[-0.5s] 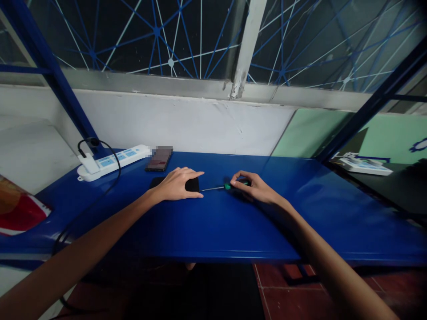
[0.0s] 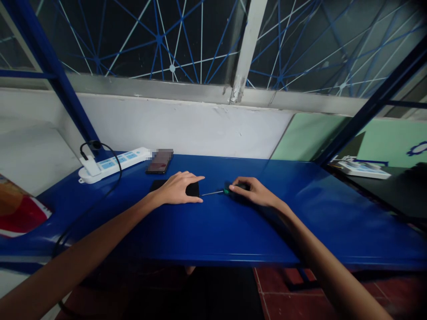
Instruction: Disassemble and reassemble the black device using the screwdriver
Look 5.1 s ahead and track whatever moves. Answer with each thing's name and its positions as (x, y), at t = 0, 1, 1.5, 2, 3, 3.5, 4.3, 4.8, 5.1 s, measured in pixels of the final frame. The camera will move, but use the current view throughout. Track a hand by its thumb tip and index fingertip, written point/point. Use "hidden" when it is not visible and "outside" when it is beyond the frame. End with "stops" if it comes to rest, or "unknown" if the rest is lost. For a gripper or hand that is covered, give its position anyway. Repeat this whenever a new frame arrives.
left hand: (202, 202)/(206, 177) (194, 198)/(204, 174) (196, 195)/(207, 176) stops
right hand: (231, 188)/(235, 191) (233, 189)/(239, 196) (233, 191)/(239, 195) (233, 190)/(237, 192) (232, 187)/(243, 196) (232, 190)/(238, 196) (232, 197)/(235, 189) (233, 190)/(239, 201) (232, 193)/(238, 198)

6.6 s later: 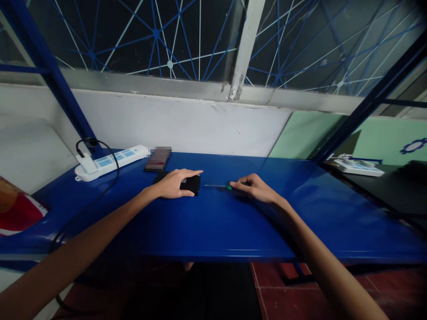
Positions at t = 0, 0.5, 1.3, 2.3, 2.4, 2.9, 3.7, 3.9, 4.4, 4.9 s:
left hand: (194, 193)/(204, 171) (194, 195)/(204, 171) (193, 196)/(204, 172) (201, 199)/(209, 175) stops
right hand: (231, 184)/(245, 193) (227, 183)/(239, 193) (227, 184)/(234, 191) (228, 192)/(234, 186) (227, 192)/(233, 186) (228, 190)/(234, 187) (228, 189)/(235, 188) (226, 191)/(232, 187) (226, 190)/(235, 189) (227, 186)/(230, 189)

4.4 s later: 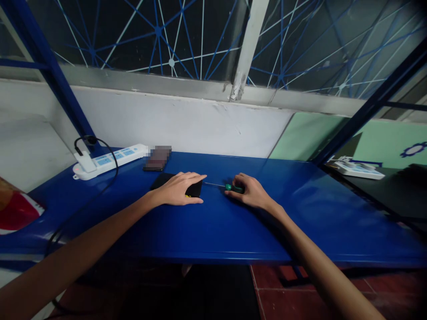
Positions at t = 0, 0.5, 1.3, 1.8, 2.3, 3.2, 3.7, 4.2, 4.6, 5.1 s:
green and black screwdriver: (228, 187) (228, 186) (228, 186) (231, 184) (234, 180) (229, 197) stops
left hand: (203, 201)/(208, 176) (203, 202)/(208, 176) (203, 202)/(208, 176) (205, 201)/(209, 181) (208, 199)/(211, 179) (193, 200)/(201, 178) (193, 200)/(201, 179) (193, 200)/(201, 179) (194, 200)/(201, 179) (196, 197)/(199, 175)
right hand: (226, 191)/(236, 190) (228, 187)/(231, 190) (226, 190)/(234, 189) (233, 189)/(237, 185) (235, 186)/(242, 183) (232, 201)/(233, 203) stops

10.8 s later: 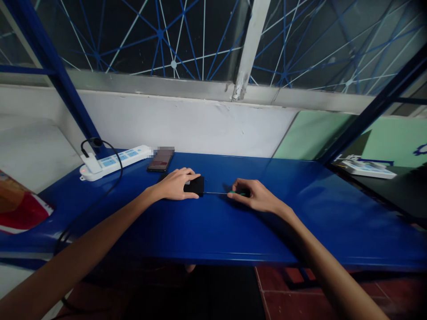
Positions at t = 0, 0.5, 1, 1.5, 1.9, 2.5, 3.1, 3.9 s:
left hand: (199, 197)/(202, 175) (199, 197)/(203, 175) (206, 198)/(212, 184) (205, 199)/(209, 195) (205, 197)/(209, 195) (205, 197)/(208, 194) (208, 182)/(211, 184) (209, 182)/(209, 182)
right hand: (230, 195)/(234, 194) (230, 201)/(236, 195) (231, 201)/(238, 194) (231, 196)/(240, 198) (231, 197)/(237, 197) (230, 201)/(235, 194) (233, 187)/(241, 194) (231, 187)/(238, 195)

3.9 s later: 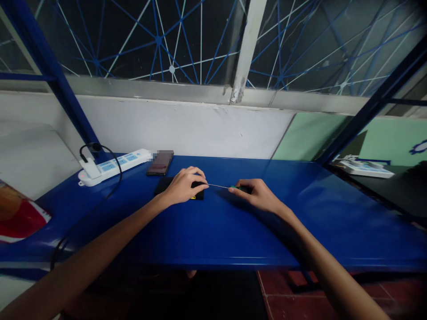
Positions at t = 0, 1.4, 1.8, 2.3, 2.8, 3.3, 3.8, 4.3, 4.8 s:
black rectangular device: (179, 188) (178, 196) (179, 202) (189, 197) (189, 194) (185, 194) stops
green and black screwdriver: (232, 189) (240, 185) (241, 184) (241, 186) (239, 195) (239, 194) (236, 195) stops
left hand: (209, 186)/(209, 185) (193, 195)/(200, 182) (196, 189)/(192, 180) (196, 191)/(176, 190) (206, 207)/(209, 186) (209, 219)/(213, 191) (212, 214)/(211, 188) stops
right hand: (231, 190)/(238, 197) (238, 184)/(249, 194) (238, 185)/(251, 194) (238, 185)/(250, 194) (237, 195)/(249, 202) (238, 195)/(249, 201) (234, 198)/(240, 200) (232, 194)/(243, 205) (231, 200)/(237, 196)

